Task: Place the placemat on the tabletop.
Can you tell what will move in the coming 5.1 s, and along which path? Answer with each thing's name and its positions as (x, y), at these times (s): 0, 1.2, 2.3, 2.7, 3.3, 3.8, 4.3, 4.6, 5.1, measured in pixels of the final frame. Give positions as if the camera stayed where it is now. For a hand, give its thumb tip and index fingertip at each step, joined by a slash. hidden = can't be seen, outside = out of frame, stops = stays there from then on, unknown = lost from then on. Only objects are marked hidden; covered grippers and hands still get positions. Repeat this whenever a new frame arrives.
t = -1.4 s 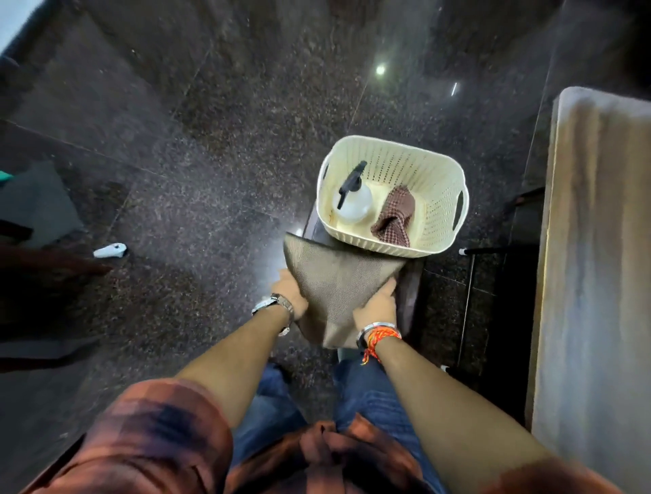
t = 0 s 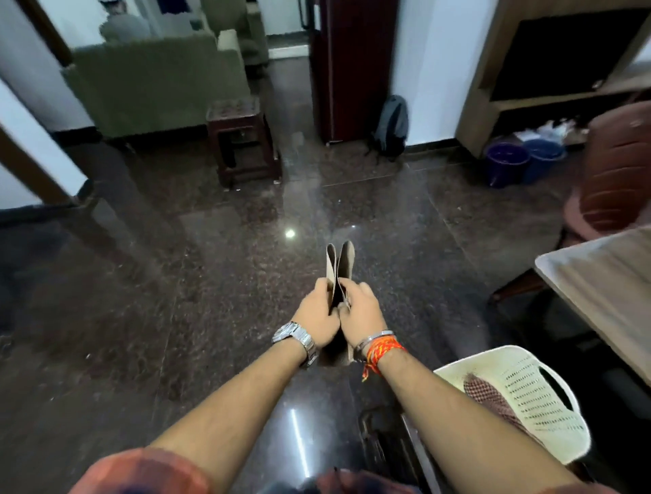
grey-brown woven placemat: (339, 295) (548, 196) outside outside outside outside outside stops
left hand: (336, 307)/(332, 293) (550, 172)/(550, 170) outside outside outside outside outside outside outside
right hand: (349, 307)/(339, 281) (572, 206)/(578, 199) outside outside outside outside outside outside outside

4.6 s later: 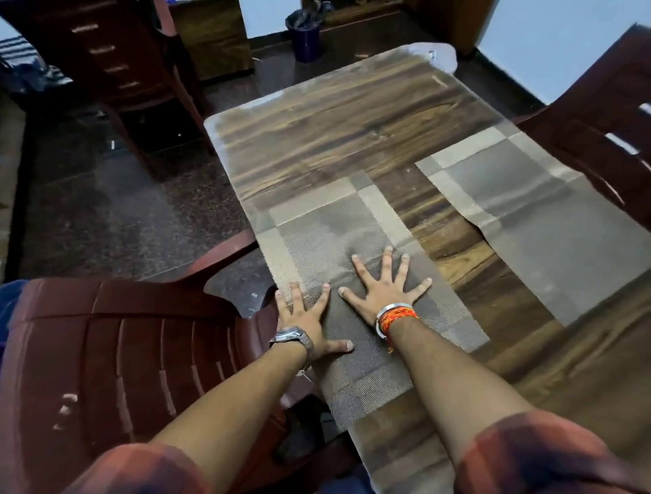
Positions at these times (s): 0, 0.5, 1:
left hand: (355, 346)/(325, 283) (360, 346)/(327, 282) (367, 356)/(332, 287)

